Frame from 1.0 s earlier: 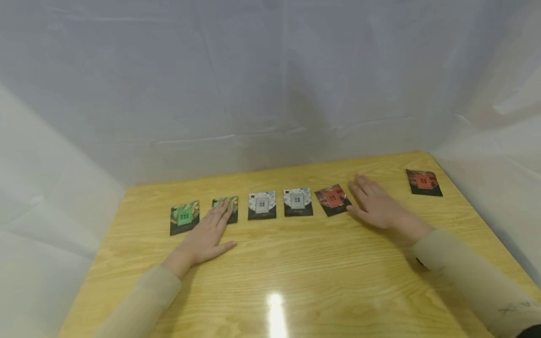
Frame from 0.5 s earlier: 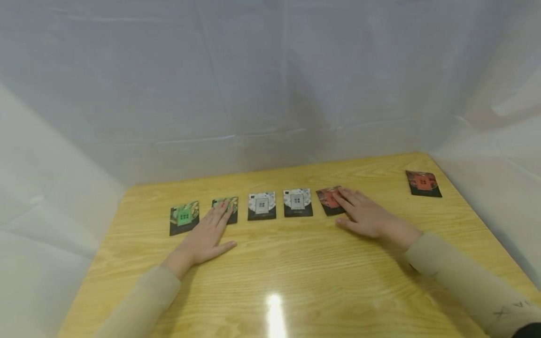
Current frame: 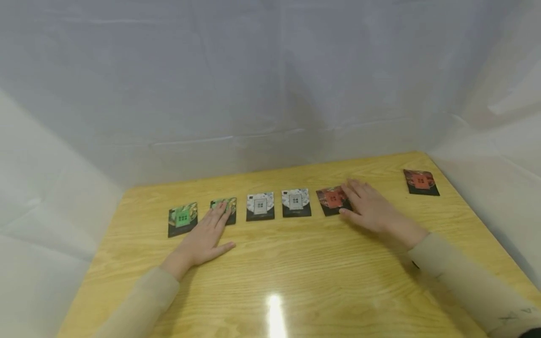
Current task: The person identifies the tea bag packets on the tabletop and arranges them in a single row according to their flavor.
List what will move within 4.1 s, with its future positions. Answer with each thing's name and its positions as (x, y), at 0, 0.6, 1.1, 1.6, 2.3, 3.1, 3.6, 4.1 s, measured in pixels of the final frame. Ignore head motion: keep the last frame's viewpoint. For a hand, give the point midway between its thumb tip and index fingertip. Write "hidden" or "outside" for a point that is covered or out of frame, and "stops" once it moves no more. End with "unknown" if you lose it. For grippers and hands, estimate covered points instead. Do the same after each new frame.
red tea bag packet: (421, 182) (421, 182) (421, 182) (421, 182) (419, 183) (385, 190) (379, 194) (372, 197)
right hand: (331, 197) (324, 208) (350, 189) (387, 182) (394, 188) (365, 201) unknown

